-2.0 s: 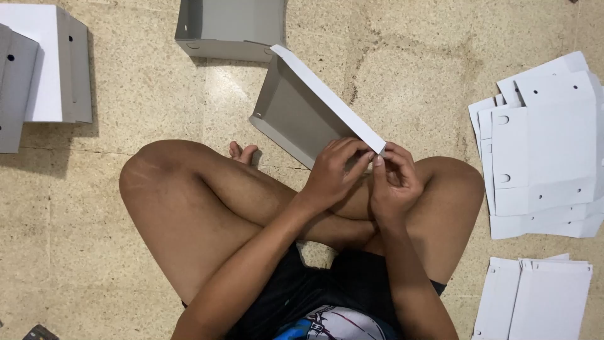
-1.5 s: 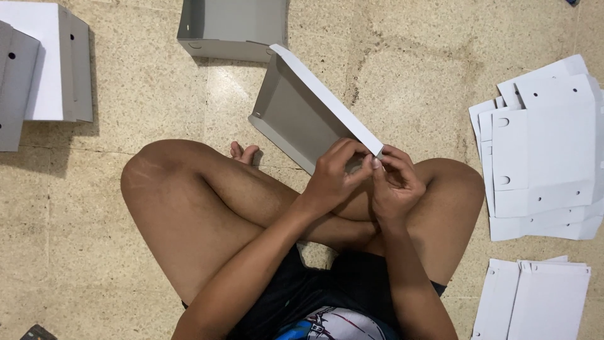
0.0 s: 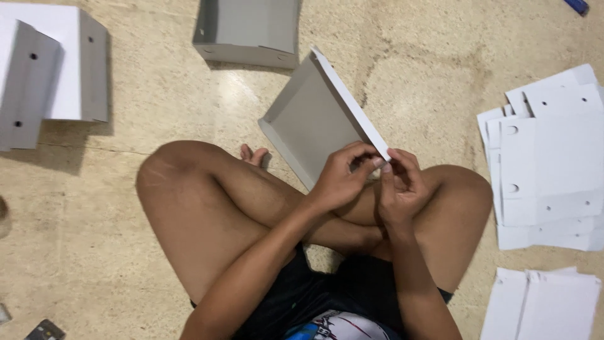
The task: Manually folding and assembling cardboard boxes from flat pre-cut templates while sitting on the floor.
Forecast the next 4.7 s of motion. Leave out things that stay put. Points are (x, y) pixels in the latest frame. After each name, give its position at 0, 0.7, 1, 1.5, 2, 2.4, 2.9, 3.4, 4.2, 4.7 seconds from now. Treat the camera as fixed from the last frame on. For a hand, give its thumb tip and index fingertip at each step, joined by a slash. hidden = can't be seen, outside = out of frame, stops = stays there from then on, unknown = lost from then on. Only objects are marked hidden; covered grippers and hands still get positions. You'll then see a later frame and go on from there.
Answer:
shallow grey and white cardboard box lid: (319, 124) (317, 126) (317, 125) (315, 125) (319, 127) (329, 124) (332, 121) (337, 123) (336, 123) (330, 119)
left hand: (379, 161)/(383, 160) (378, 164)/(378, 166) (376, 165)/(376, 168) (374, 160)/(375, 166) (378, 165)/(377, 162) (383, 167)/(386, 171) (385, 167)/(393, 169) (384, 166)/(394, 165) (385, 173)/(389, 167) (380, 168)/(387, 166)
right hand: (384, 164)/(389, 152) (387, 166)/(394, 152) (386, 167)/(391, 153) (376, 170)/(389, 151) (382, 170)/(395, 154) (385, 170)/(400, 156) (385, 172)/(404, 157) (394, 167)/(404, 156) (393, 171)/(401, 160) (385, 173)/(397, 158)

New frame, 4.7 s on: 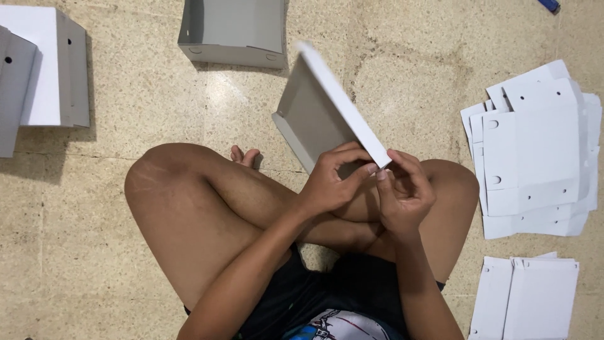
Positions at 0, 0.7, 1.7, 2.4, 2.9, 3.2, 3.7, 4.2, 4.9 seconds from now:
shallow grey and white cardboard box lid: (323, 118) (306, 130) (328, 130) (357, 126) (338, 98) (342, 99) (349, 104) (334, 124) (331, 128)
left hand: (374, 165)/(381, 163) (368, 162)/(365, 164) (387, 186)/(389, 181) (400, 165)/(404, 163) (354, 156)/(365, 126) (292, 152)/(301, 136) (303, 142)/(298, 135) (324, 142)/(330, 127) (325, 138)/(335, 114)
right hand: (379, 170)/(390, 155) (362, 170)/(386, 147) (390, 188)/(405, 172) (408, 171)/(416, 159) (375, 161)/(374, 142) (374, 155)/(373, 154) (387, 128)/(389, 117) (383, 99)/(384, 93) (375, 103)/(377, 101)

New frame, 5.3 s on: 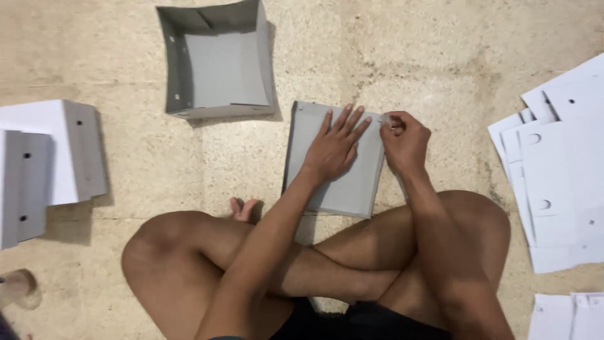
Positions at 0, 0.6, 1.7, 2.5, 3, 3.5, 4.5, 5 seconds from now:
shallow grey and white cardboard box lid: (334, 161) (338, 163) (331, 162) (332, 166) (332, 162) (342, 163) (361, 133) (361, 132)
left hand: (353, 144)/(369, 119) (333, 119)/(339, 98) (301, 107)/(306, 109) (304, 105)/(305, 118) (305, 115)/(300, 95) (318, 119)/(318, 96) (319, 91)/(311, 71) (325, 89)/(319, 87)
right hand: (386, 127)/(387, 120) (379, 129)/(375, 124) (376, 136)/(364, 121) (375, 140)/(364, 125) (390, 121)/(386, 130) (406, 168)/(393, 154) (428, 112)/(422, 104) (413, 107)/(428, 102)

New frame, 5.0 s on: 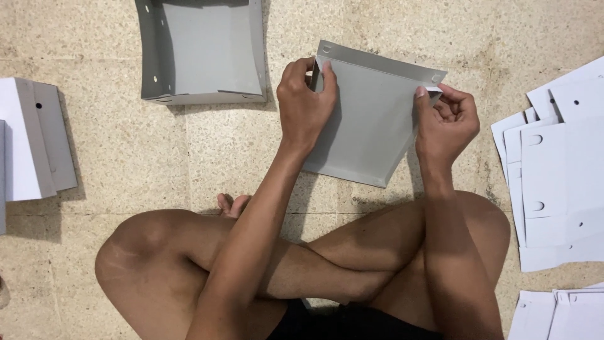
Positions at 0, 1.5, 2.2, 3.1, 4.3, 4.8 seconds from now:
shallow grey and white cardboard box lid: (363, 119) (368, 121) (369, 128) (366, 128) (365, 55) (344, 172)
left hand: (326, 68)/(318, 64) (328, 73)/(331, 39) (330, 67)/(337, 70) (333, 68)/(330, 42) (384, 127)/(383, 120) (368, 255)/(370, 239)
right hand: (422, 92)/(440, 87) (434, 96)/(449, 64) (440, 92)/(433, 90) (433, 89)/(430, 77) (401, 112)/(409, 101) (390, 224)/(397, 205)

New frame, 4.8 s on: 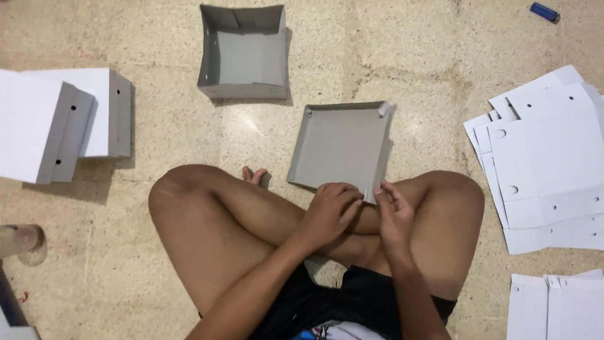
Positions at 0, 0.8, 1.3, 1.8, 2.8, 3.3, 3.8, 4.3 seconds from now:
shallow grey and white cardboard box lid: (339, 149) (320, 137) (323, 136) (320, 134) stops
left hand: (360, 205)/(361, 199) (350, 186)/(352, 180) (346, 182)/(355, 179) stops
right hand: (376, 189)/(381, 182) (364, 179)/(362, 178) (361, 179)/(360, 178) (361, 178)/(359, 177) (352, 180)/(357, 178) (352, 179)/(357, 178) (355, 181)/(360, 178) (353, 183)/(355, 180)

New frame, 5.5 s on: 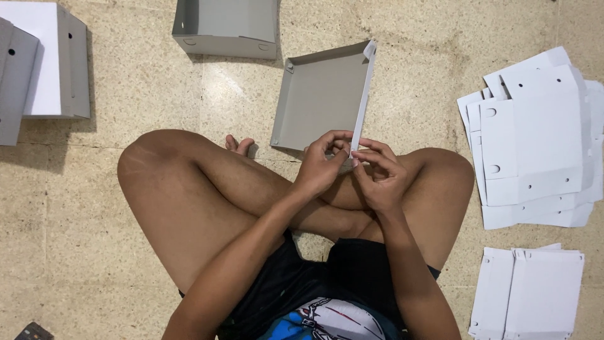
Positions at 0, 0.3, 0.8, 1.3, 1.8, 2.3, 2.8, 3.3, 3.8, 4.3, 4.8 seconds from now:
shallow grey and white cardboard box lid: (323, 103) (325, 102) (327, 104) (395, 130) (378, 118) (373, 113) (339, 99) (332, 98) (335, 95) (331, 96) (334, 90)
left hand: (346, 153)/(353, 137) (350, 151)/(351, 140) (357, 153)/(359, 150) (336, 140)/(346, 139) (332, 133)/(323, 110) (330, 138)/(321, 111) (364, 160)/(371, 152) (364, 159)/(367, 154) (364, 158)/(367, 152) (361, 155)/(366, 152) (358, 151)/(365, 146)
right hand: (351, 160)/(354, 153) (353, 160)/(367, 143) (356, 158)/(368, 141) (439, 142)/(461, 129) (434, 143)/(440, 122) (422, 141)/(428, 121) (362, 152)/(378, 137) (360, 156)/(376, 137) (361, 152)/(375, 150) (367, 154)/(373, 151) (368, 153)/(372, 151)

